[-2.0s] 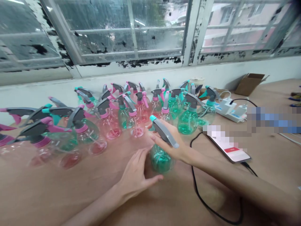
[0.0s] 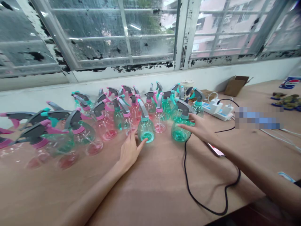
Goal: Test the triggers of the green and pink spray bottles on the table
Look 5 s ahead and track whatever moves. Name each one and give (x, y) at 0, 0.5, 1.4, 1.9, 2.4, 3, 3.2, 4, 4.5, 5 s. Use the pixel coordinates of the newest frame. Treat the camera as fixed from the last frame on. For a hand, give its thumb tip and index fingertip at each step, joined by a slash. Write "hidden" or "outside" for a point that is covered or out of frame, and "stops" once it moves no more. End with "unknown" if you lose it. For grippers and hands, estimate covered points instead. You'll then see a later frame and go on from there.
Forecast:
green spray bottle with grey head: (182, 126) (181, 134) (179, 144) (179, 144) (179, 144) (179, 144) (179, 144) (174, 147) (174, 139) (179, 142)
left hand: (145, 139)/(138, 131) (148, 135)/(140, 129) (146, 136)/(139, 129) (146, 137)/(140, 129) (146, 136)/(140, 129) (148, 138)/(140, 132) (146, 138)/(140, 131) (142, 152)/(144, 145) (143, 153)/(145, 147) (144, 154)/(146, 148)
right hand: (178, 124)/(183, 115) (178, 135)/(180, 123) (198, 132)/(183, 126) (159, 115)/(166, 109) (162, 116)/(164, 111) (169, 113)/(169, 109) (197, 107)/(180, 113) (162, 135)/(156, 126) (167, 123)/(164, 119) (171, 122)/(169, 122)

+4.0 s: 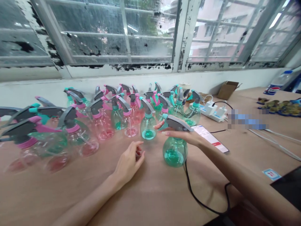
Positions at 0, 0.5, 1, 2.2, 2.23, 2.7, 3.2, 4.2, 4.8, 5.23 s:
green spray bottle with grey head: (175, 146) (175, 138) (180, 141) (180, 142) (180, 143) (179, 145) (180, 146) (179, 147) (178, 145) (178, 145)
right hand: (165, 133)/(159, 124) (169, 122)/(166, 118) (173, 121)/(171, 121) (172, 126)/(169, 126) (172, 126)/(169, 128) (172, 131)/(164, 126) (171, 130)/(168, 130) (171, 131)/(166, 131) (169, 133)/(164, 128) (166, 128)/(167, 131)

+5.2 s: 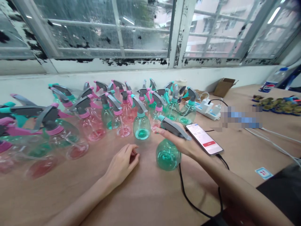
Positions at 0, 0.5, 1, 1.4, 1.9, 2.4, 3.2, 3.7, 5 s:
green spray bottle with grey head: (169, 149) (174, 139) (172, 124) (171, 120) stops
pale green spray bottle with teal trigger: (188, 109) (188, 109) (188, 109) (188, 109) (189, 107) (206, 97) (158, 171) (159, 183) (161, 152)
left hand: (136, 154)/(137, 150) (136, 155)/(137, 151) (136, 155)/(138, 154) (136, 156)/(138, 155) (136, 155)/(137, 155) (136, 155)/(137, 155) (162, 194)/(154, 155) (166, 211)/(159, 163) (154, 183)/(150, 156)
right hand: (156, 131)/(159, 133) (167, 120)/(166, 117) (171, 105)/(175, 102) (177, 104)/(187, 96) (192, 102)/(198, 98) (208, 92)/(207, 88) (160, 165)/(157, 152) (152, 159)/(147, 150) (158, 137)/(153, 127)

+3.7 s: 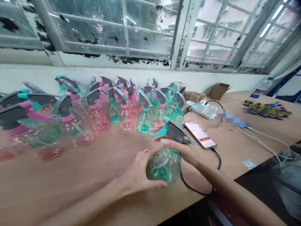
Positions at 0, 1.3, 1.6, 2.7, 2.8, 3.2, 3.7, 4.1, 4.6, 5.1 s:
pale green spray bottle with teal trigger: (165, 160) (168, 133) (167, 133) (168, 131) (168, 132) (171, 132) (172, 132) (170, 133) (170, 131) (171, 135)
left hand: (168, 188)/(160, 152) (156, 169)/(152, 147) (147, 165)/(147, 148) (140, 162)/(142, 149) stops
right hand: (160, 140)/(153, 136) (163, 126)/(158, 119) (163, 128)/(158, 119) (164, 129)/(161, 123) (164, 128)/(162, 125) (167, 126)/(163, 120) (166, 126)/(164, 123) (166, 128)/(162, 120) (166, 128)/(162, 116) (166, 131)/(161, 124)

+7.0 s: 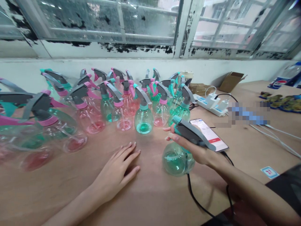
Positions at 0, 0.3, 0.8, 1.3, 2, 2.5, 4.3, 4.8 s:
pale green spray bottle with teal trigger: (179, 154) (175, 152) (181, 149) (217, 95) (193, 98) stops
pink spray bottle: (17, 148) (17, 148) (17, 148) (17, 148) (17, 148) (17, 148) hidden (25, 170)
pink spray bottle: (62, 131) (62, 131) (62, 131) (62, 131) (62, 131) (62, 131) (53, 142) (109, 166)
left hand: (139, 168)/(141, 152) (138, 168)/(140, 152) (138, 166)/(140, 151) (136, 166)/(140, 151) (136, 166)/(140, 152) (131, 164)/(135, 154) unknown
right hand: (171, 136)/(168, 136) (164, 133)/(159, 123) (175, 142)/(173, 136) (224, 77)/(219, 85) (190, 92)/(192, 96) (207, 99)/(212, 91) (30, 146)/(60, 128) (114, 185)/(97, 150)

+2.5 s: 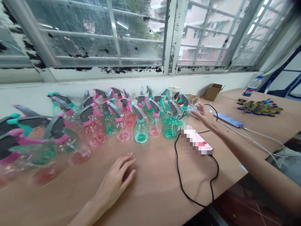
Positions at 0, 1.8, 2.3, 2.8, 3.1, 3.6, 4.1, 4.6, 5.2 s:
pink spray bottle: (28, 165) hidden (43, 183) (96, 163) (95, 163) (102, 157) (105, 153) stops
pink spray bottle: (71, 146) (65, 157) (116, 173) (140, 168) (138, 167) (161, 160) (160, 164) stops
right hand: (191, 111)/(195, 103) (46, 162)/(69, 144) (122, 187)/(105, 160) (140, 178)/(135, 141) (129, 160)/(125, 143) (159, 148)/(154, 142) (151, 149)/(153, 150) (150, 151)/(147, 140) (150, 150)/(151, 149)

